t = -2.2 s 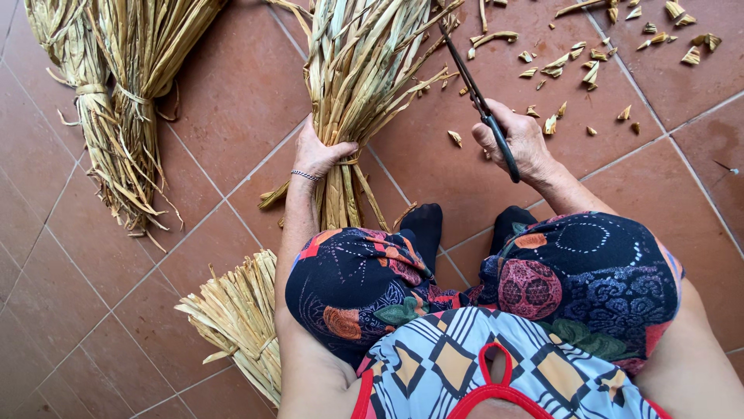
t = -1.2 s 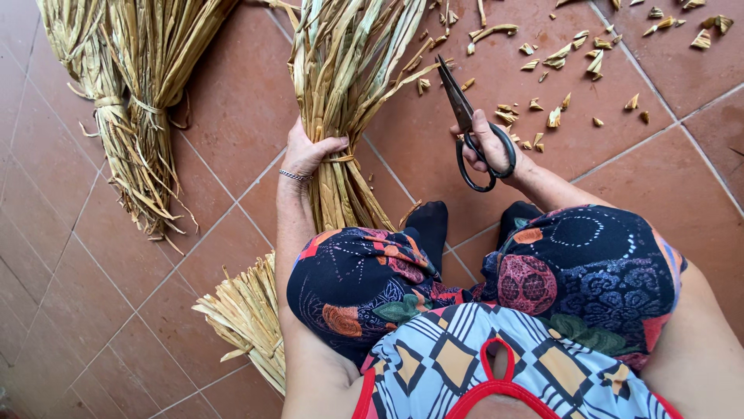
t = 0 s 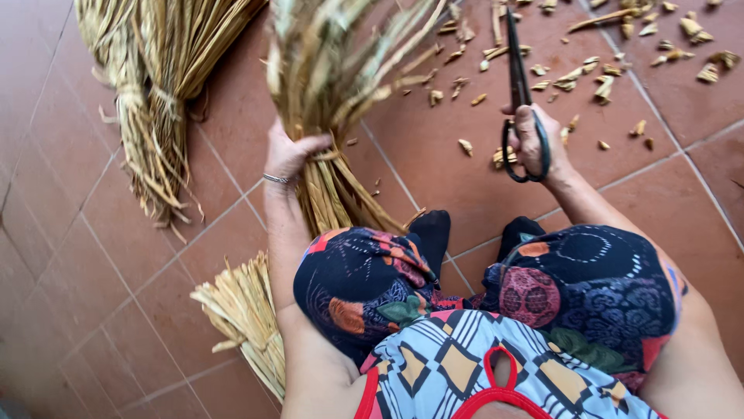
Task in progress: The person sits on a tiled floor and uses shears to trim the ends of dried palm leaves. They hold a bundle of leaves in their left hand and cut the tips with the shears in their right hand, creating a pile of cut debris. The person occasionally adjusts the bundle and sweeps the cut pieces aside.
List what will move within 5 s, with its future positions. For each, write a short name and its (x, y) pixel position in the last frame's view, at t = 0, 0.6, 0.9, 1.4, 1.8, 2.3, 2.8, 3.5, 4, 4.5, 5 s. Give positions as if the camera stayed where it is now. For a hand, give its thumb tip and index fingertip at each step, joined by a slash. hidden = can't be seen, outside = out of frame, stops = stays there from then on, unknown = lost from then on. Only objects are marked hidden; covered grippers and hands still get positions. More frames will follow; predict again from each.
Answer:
black-handled metal shears: (521, 105) (485, 83) (460, 108) (454, 161) (467, 105) (553, 210) (623, 118) (606, 109) (735, 150) stops
tied bundle of dried palm leaves: (320, 105) (33, 371) (161, 364) (193, 353) (198, 332) (215, 321) stops
bunch of thin pale strips: hidden hidden hidden hidden hidden hidden hidden hidden hidden outside (559, 124)
pile of cut leaf scraps: (570, 76) (570, 76) (570, 76) (570, 76) (495, 75) (530, 86) (517, 72) (513, 76) (548, 75) stops
left hand: (325, 139)/(306, 102) outside (165, 414)/(176, 395) (212, 395)/(222, 368) (242, 306)/(244, 307) (345, 228)/(304, 180) (401, 171)/(402, 143) (393, 109)/(402, 83) (439, 143)/(445, 134) (493, 123)/(497, 112) (557, 46)/(558, 41)
right hand: (521, 108)/(503, 113) (477, 107)/(482, 105) (451, 135)/(462, 126) (462, 172)/(439, 157) (470, 117)/(458, 92) (564, 224)/(549, 196) (619, 153)/(645, 121) (601, 146)/(636, 119) unknown

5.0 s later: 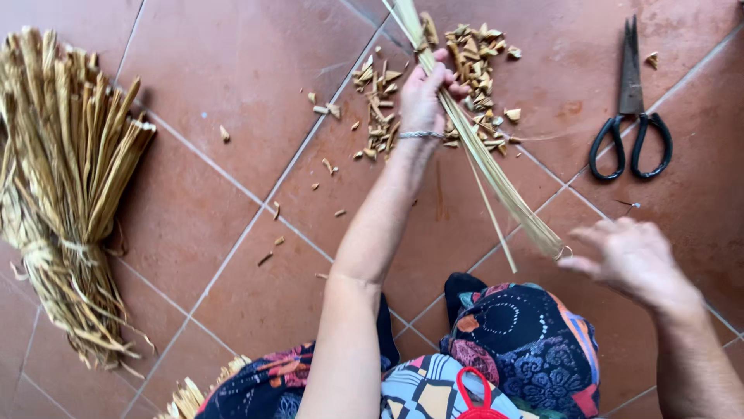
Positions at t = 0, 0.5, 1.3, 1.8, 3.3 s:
bunch of thin pale strips: (465, 130) (392, 118) (484, 94) (554, 178) (502, 135)
pile of cut leaf scraps: (436, 95) (436, 95) (496, 72) (528, 97) (528, 97)
left hand: (439, 62)/(442, 55) (489, 221)/(486, 193) (255, 169)/(246, 158) (367, 271)/(362, 247) (216, 116)/(213, 110)
right hand: (564, 249)/(574, 223) (425, 155)/(405, 136) (497, 106)/(485, 89) (575, 191)/(564, 178) (500, 137)/(496, 125)

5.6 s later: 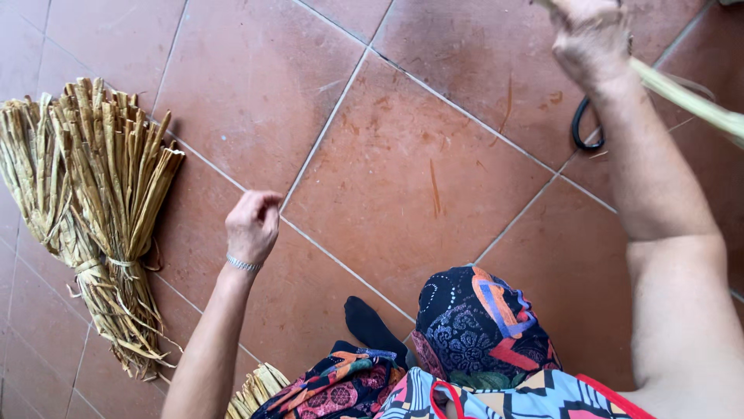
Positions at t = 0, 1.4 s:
bunch of thin pale strips: (634, 70) (510, 68)
left hand: (271, 201)/(275, 198) (305, 257)/(310, 254)
right hand: (595, 8)/outside (483, 50)/(472, 38)

